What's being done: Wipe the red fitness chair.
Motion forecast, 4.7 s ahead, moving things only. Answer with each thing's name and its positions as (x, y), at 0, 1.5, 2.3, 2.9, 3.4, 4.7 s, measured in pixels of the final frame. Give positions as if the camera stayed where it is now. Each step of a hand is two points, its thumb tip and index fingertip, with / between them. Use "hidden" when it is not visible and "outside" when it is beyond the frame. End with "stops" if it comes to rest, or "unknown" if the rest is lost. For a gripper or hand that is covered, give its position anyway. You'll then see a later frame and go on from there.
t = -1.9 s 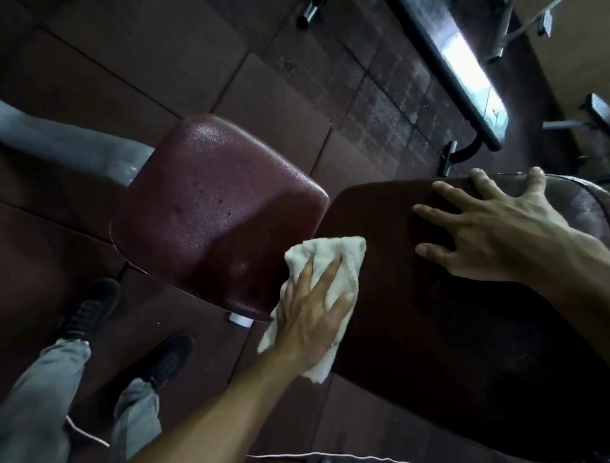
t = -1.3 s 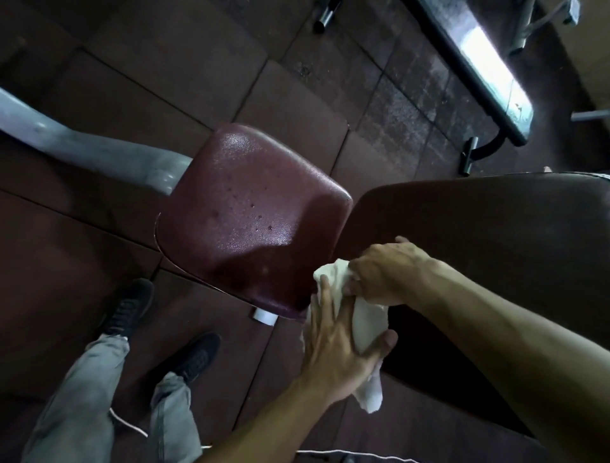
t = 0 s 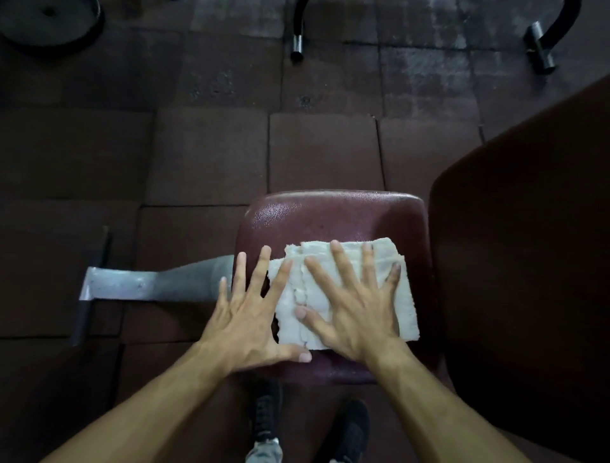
white cleaning cloth: (343, 294) (362, 312) (358, 225) (335, 217) (318, 219) (271, 264)
left hand: (312, 357)/(284, 256) (291, 299)/(297, 248) (297, 279)/(276, 212) (283, 285)/(254, 212) (269, 295)/(251, 217) (257, 271)/(240, 209)
right hand: (296, 306)/(309, 258) (317, 310)/(348, 279) (322, 221)/(347, 188) (293, 222)/(312, 186) (274, 228)/(295, 190) (307, 244)/(316, 208)

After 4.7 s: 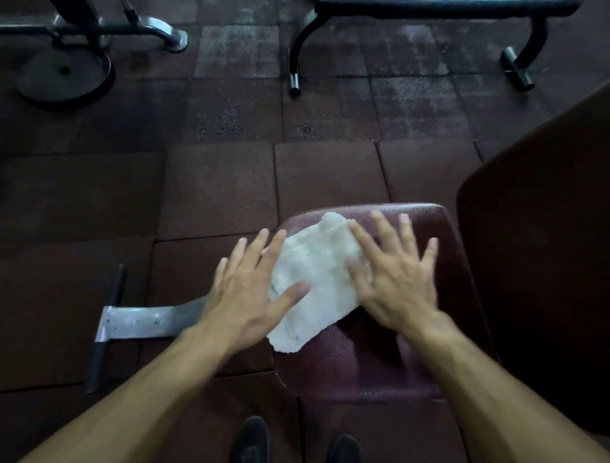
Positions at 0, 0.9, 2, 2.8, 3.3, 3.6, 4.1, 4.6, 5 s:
white cleaning cloth: (315, 279) (314, 298) (323, 351) (342, 344) (380, 337) (393, 344) (397, 340) (404, 320) (405, 286)
left hand: (307, 284)/(280, 226) (361, 318)/(350, 271) (383, 375)/(365, 325) (411, 363)/(384, 305) (454, 362)/(432, 295) (348, 365)/(329, 276) (347, 365)/(336, 271) (353, 357)/(341, 264) (354, 323)/(334, 243)
right hand: (347, 255)/(351, 221) (383, 270)/(390, 236) (383, 268)/(391, 235) (383, 267)/(389, 234) (417, 260)/(420, 225) (346, 335)/(371, 293) (346, 338)/(375, 293) (358, 312)/(387, 268) (364, 270)/(396, 231)

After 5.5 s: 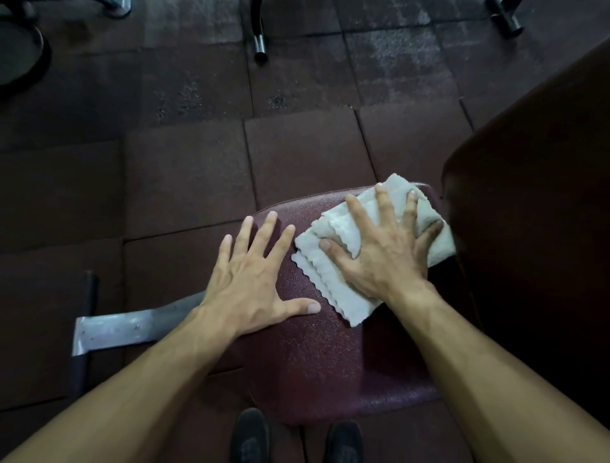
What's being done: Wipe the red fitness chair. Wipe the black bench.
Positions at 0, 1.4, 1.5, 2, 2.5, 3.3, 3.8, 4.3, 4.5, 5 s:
white cleaning cloth: (374, 246) (336, 356) (335, 360) (332, 363) hidden hidden hidden hidden hidden hidden
left hand: (321, 304)/(289, 220) (288, 448)/(250, 316) (286, 457)/(246, 323) outside/(239, 342) unknown
right hand: (322, 237)/(352, 192) (266, 404)/(291, 333) (268, 407)/(293, 330) (285, 418)/(302, 362) unknown

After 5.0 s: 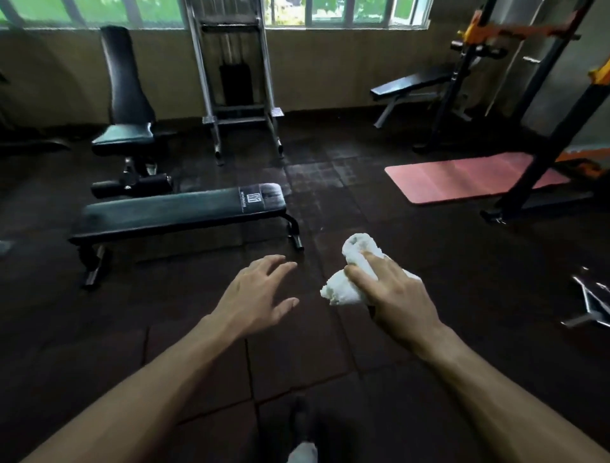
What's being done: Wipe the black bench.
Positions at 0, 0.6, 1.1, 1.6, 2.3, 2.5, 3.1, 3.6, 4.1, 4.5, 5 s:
white cleaning cloth: (360, 273) (321, 152) (287, 148) (259, 160) (264, 189) stops
left hand: (297, 301)/(293, 262) (287, 174)/(279, 156) (265, 156)/(256, 145) (240, 167)/(236, 161) (251, 195)/(248, 190) (254, 191)/(251, 187) (261, 188)/(261, 187) (258, 182)/(258, 181) (255, 189)/(251, 182) (253, 201)/(245, 191) (250, 195)/(244, 188)
right hand: (372, 288)/(354, 274) (327, 162)/(316, 153) (295, 164)/(284, 149) (266, 170)/(257, 157) (258, 199)/(256, 190) (259, 190)/(259, 186) (271, 191)/(271, 187) (265, 182)/(266, 181) (258, 186)/(260, 182) (254, 198)/(260, 187) (254, 194)/(260, 186)

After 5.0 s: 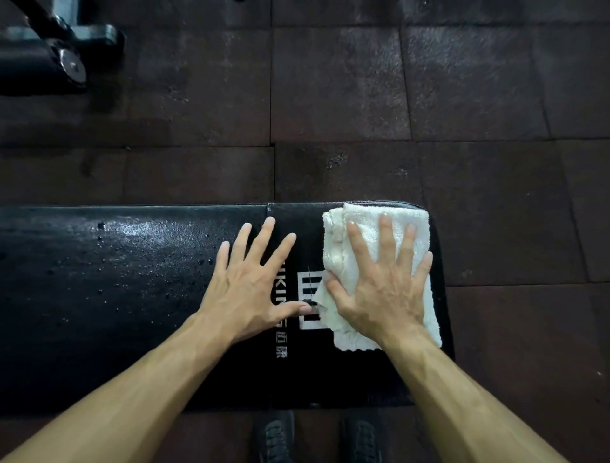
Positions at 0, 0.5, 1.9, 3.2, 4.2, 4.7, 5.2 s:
white cleaning cloth: (378, 275) (373, 248) (399, 350) (382, 265) (327, 323) (338, 368) (299, 359)
left hand: (313, 308)/(291, 229) (310, 283)/(292, 211) (337, 379)/(331, 283) (289, 293)/(258, 224) (248, 362)/(244, 264) (230, 383)/(221, 287) (221, 381)/(211, 287)
right hand: (326, 272)/(355, 223) (321, 242)/(344, 195) (345, 364)/(370, 307) (328, 260)/(353, 211) (282, 316)/(310, 271) (286, 364)/(327, 321) (246, 355)/(277, 303)

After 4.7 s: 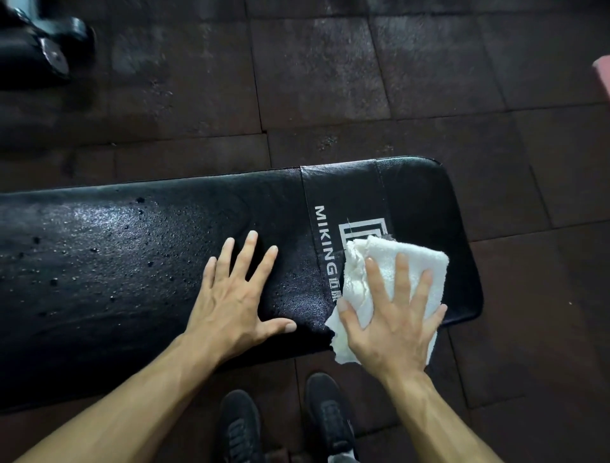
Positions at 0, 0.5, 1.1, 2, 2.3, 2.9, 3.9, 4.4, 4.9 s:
white cleaning cloth: (389, 299) (354, 295) (326, 230) (289, 238) (310, 287) (300, 300) (257, 218) (239, 219) (242, 282)
left hand: (299, 323)/(272, 242) (291, 322)/(264, 241) (246, 269)/(212, 201) (237, 294)/(201, 220) (236, 314)/(205, 236) (220, 302)/(190, 231) (180, 260)/(150, 198) (164, 288)/(143, 216) (174, 313)/(150, 235)
right hand: (341, 304)/(369, 262) (303, 302)/(323, 252) (271, 224)/(293, 177) (242, 251)/(252, 205) (260, 299)/(275, 251) (246, 302)/(275, 257) (203, 209)/(225, 166) (184, 216)/(202, 176) (193, 290)/(208, 243)

